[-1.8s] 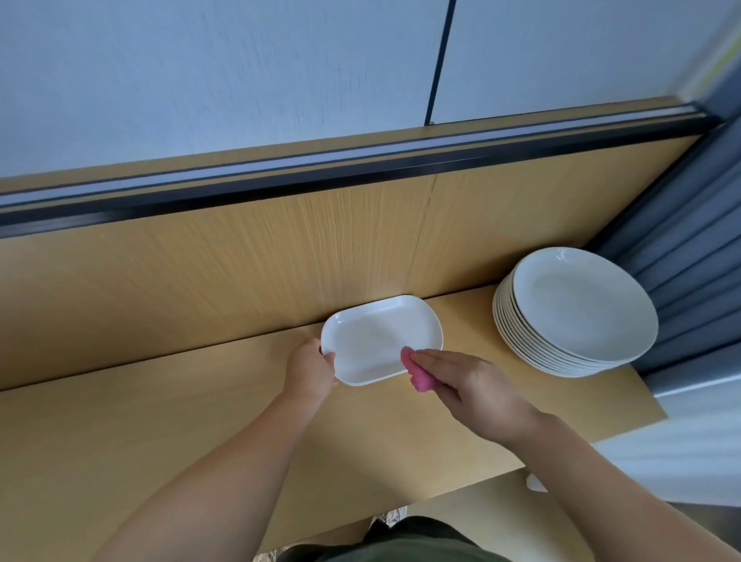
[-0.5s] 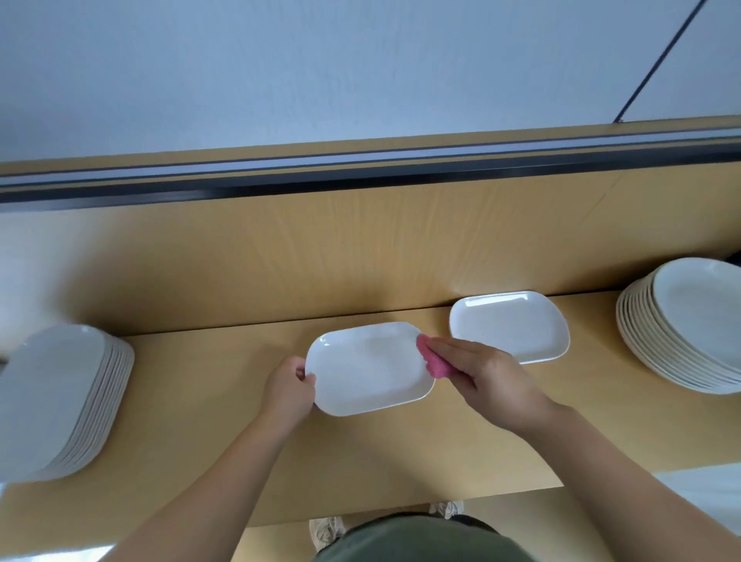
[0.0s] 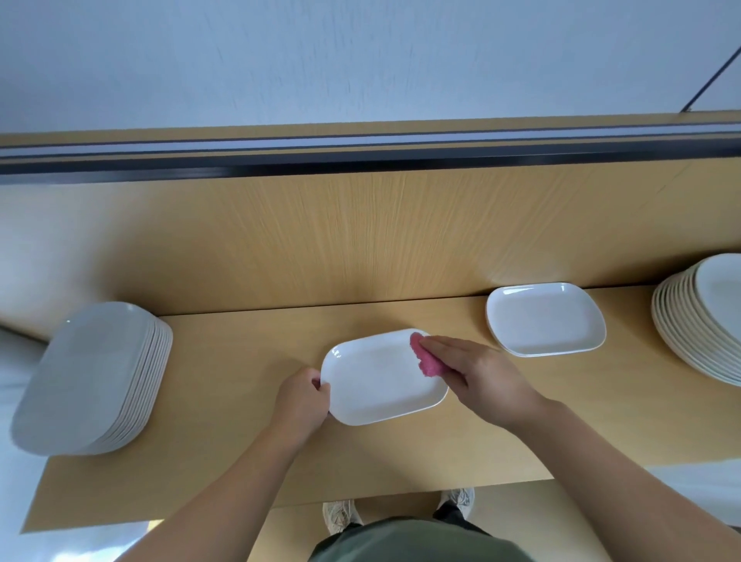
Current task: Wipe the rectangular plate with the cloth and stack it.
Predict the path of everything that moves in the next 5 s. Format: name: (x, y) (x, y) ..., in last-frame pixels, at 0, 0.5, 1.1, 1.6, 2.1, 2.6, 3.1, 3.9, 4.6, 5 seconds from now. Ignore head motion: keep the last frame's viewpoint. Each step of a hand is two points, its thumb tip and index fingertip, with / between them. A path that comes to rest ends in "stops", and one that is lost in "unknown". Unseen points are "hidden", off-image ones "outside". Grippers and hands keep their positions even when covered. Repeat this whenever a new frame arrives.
pink cloth: (426, 356) (385, 342) (385, 341) (348, 356) (343, 372) (347, 389) (388, 402) (421, 389) (406, 358) (435, 389)
left hand: (322, 385)/(328, 386) (337, 400)/(326, 352) (341, 407)/(324, 345) (337, 410)/(332, 348) (338, 410)/(329, 347) (338, 404)/(329, 345) (333, 397)/(332, 343) (349, 420)/(335, 429) (351, 429)/(332, 436) (349, 426)/(331, 434)
right hand: (435, 362)/(414, 340) (396, 379)/(388, 343) (374, 376)/(373, 339) (349, 391)/(334, 355) (351, 408)/(326, 374) (356, 422)/(334, 393) (398, 413)/(381, 409) (426, 405)/(418, 397) (416, 384)/(397, 362) (442, 402)/(434, 392)

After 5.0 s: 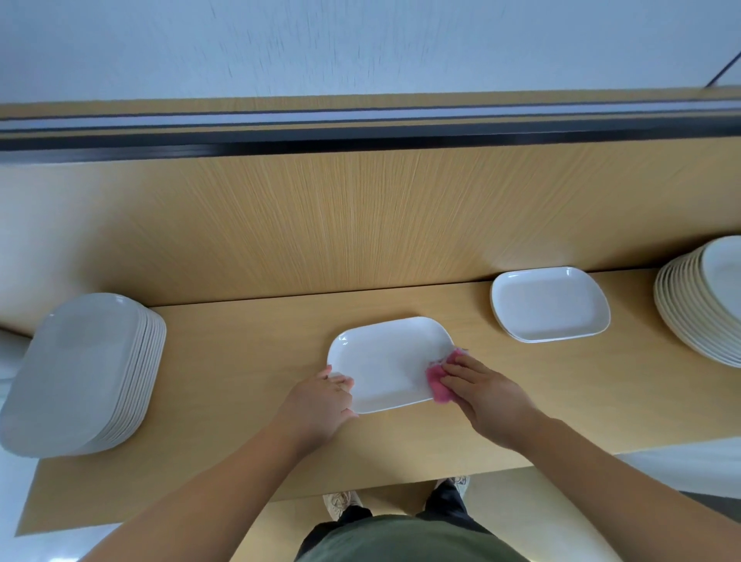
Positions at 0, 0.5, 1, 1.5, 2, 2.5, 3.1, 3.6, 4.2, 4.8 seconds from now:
pink cloth: (441, 378) (468, 328) (467, 317) (437, 337) (378, 342) (372, 346) (414, 340) (426, 348) (430, 341) (436, 340)
white rectangular plate: (391, 365) (401, 335) (403, 357) (400, 373) (395, 370) (395, 368) (397, 374) (397, 379) (400, 382) (407, 379)
left hand: (355, 417)/(336, 425) (373, 356)/(368, 357) (350, 329)/(357, 346) (358, 361)/(356, 359) (356, 358)/(358, 355) (355, 359)/(352, 360) (356, 361)/(354, 362) (359, 383)/(353, 358) (365, 430)/(367, 364) (383, 430)/(371, 361)
right hand: (450, 391)/(439, 380) (479, 339)/(465, 319) (476, 332)/(464, 305) (448, 349)/(432, 329) (384, 362)/(370, 326) (371, 365)/(360, 324) (414, 348)/(409, 318) (427, 364)/(425, 323) (420, 356)/(423, 319) (422, 354)/(429, 318)

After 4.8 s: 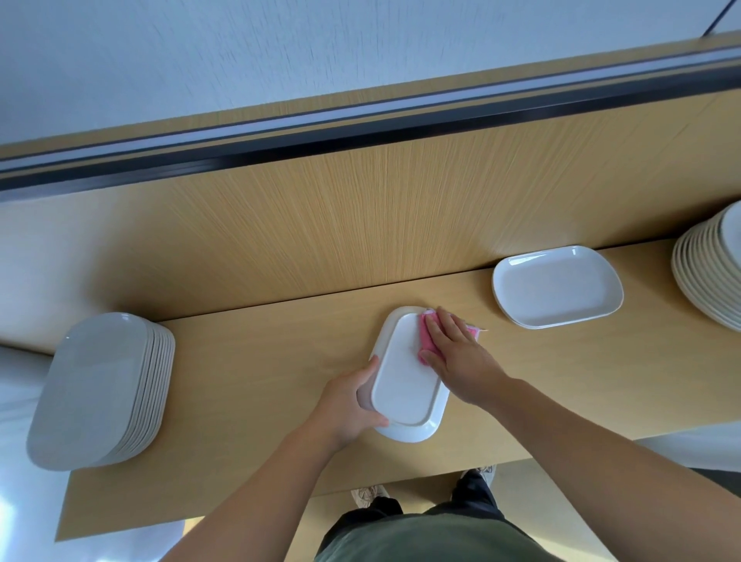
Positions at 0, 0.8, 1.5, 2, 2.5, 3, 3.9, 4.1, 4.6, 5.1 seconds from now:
pink cloth: (437, 334) (432, 385) (422, 363) (414, 327) (407, 360) (415, 385) (480, 344) (462, 338) (368, 351) (265, 374)
white rectangular plate: (409, 374) (401, 366) (405, 366) (403, 360) (407, 359) (408, 360) (407, 355) (372, 355) (190, 404) outside
left hand: (387, 427)/(373, 358) (390, 418)/(360, 355) (394, 415)/(365, 351) (397, 411)/(366, 350) (394, 412)/(368, 347) (392, 411)/(369, 345) (366, 362)/(368, 368) (336, 375)/(342, 383) (217, 432)/(225, 409) (76, 463)/(85, 440)
right hand: (423, 349)/(429, 311) (411, 406)/(420, 362) (406, 377)/(408, 351) (402, 344)/(400, 308) (409, 389)/(385, 348) (421, 408)/(389, 393) (489, 334)/(466, 343) (473, 331)/(438, 324) (382, 348)/(345, 341) (280, 372)/(243, 368)

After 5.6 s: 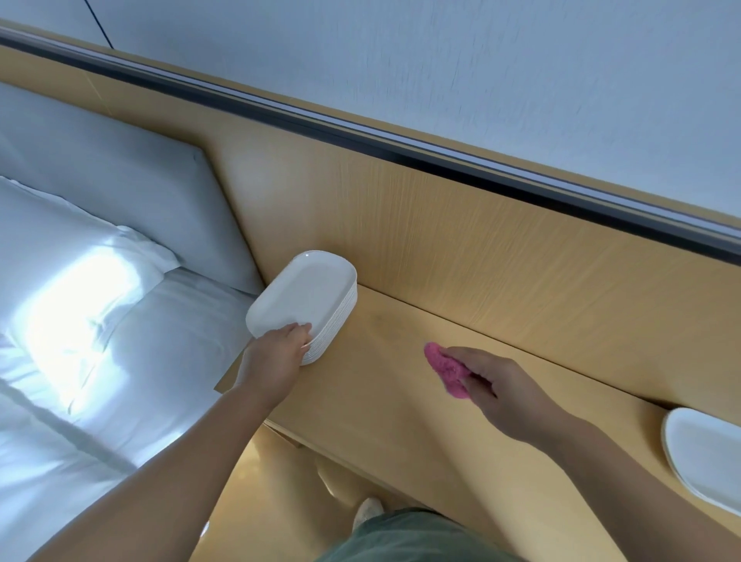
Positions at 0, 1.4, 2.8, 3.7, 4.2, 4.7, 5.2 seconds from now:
pink cloth: (448, 369) outside (680, 454) (545, 420) (529, 406) (501, 413) (517, 449)
white rectangular plate: (714, 459) (705, 464) (531, 437) (522, 442) stops
left hand: (302, 343)/(305, 332) (686, 439)/(669, 440) (487, 406)/(499, 409) (487, 455)/(490, 391) (485, 451)/(483, 393) (484, 439)/(488, 381) (484, 438)/(490, 384)
right hand: (462, 375)/(436, 351) outside (689, 455)/(672, 462) (544, 465)/(535, 439) (510, 438)/(520, 390) (503, 444)/(478, 404) (524, 476)/(495, 450)

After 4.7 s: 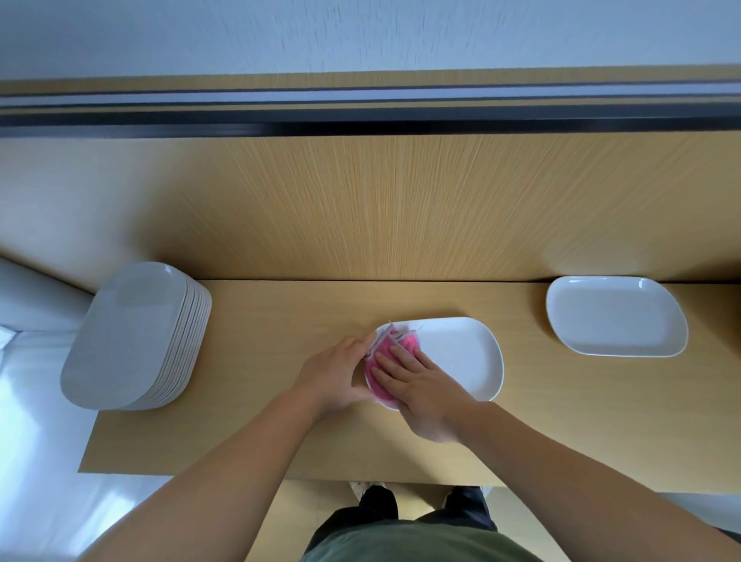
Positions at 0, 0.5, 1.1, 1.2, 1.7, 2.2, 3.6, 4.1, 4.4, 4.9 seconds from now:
pink cloth: (390, 359) (411, 390) (430, 353) (429, 349) (462, 348) (474, 386) (507, 346) (427, 337) (413, 336) (425, 334)
white rectangular plate: (434, 363) (434, 363) (433, 364) (433, 363) (429, 363) (431, 363) (443, 376) (429, 375) stops
left hand: (381, 391)/(374, 330) (379, 393)/(376, 333) (389, 406)/(392, 372) (389, 407)/(393, 373) (393, 412)/(375, 420) (393, 411)/(377, 420) (396, 342)/(404, 350) (388, 365)/(385, 342) (388, 360)/(397, 350) (386, 364)/(387, 351)
right hand: (395, 392)/(369, 358) (420, 416)/(395, 397) (434, 396)/(418, 367) (429, 395)/(422, 373) (458, 372)/(450, 333) (469, 408)/(458, 389) (515, 358)/(496, 326) (438, 346)/(415, 330) (413, 358)/(402, 325) (427, 344)/(418, 328)

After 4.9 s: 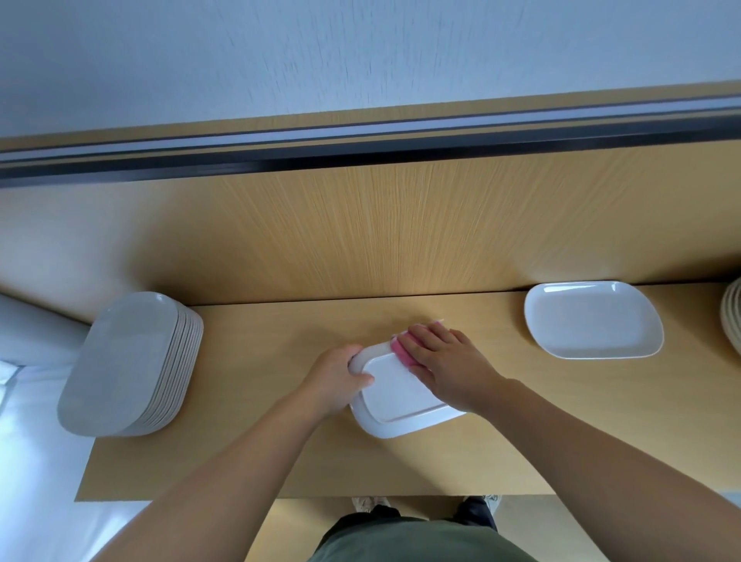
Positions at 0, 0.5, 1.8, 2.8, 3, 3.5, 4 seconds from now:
pink cloth: (406, 346) (455, 363) (457, 382) (442, 413) (436, 413) (439, 362) (426, 353)
white rectangular plate: (409, 386) (407, 380) (425, 394) (421, 386) (424, 384) stops
left hand: (370, 378)/(371, 365) (367, 377)/(367, 357) (408, 450)/(386, 379) (396, 441)/(385, 371) (403, 439)/(387, 369) stops
right hand: (407, 356)/(401, 341) (450, 382)/(450, 345) (443, 400)/(446, 359) (430, 440)/(420, 407) (428, 432)/(417, 412) (432, 373)/(429, 335) (423, 385)/(409, 344)

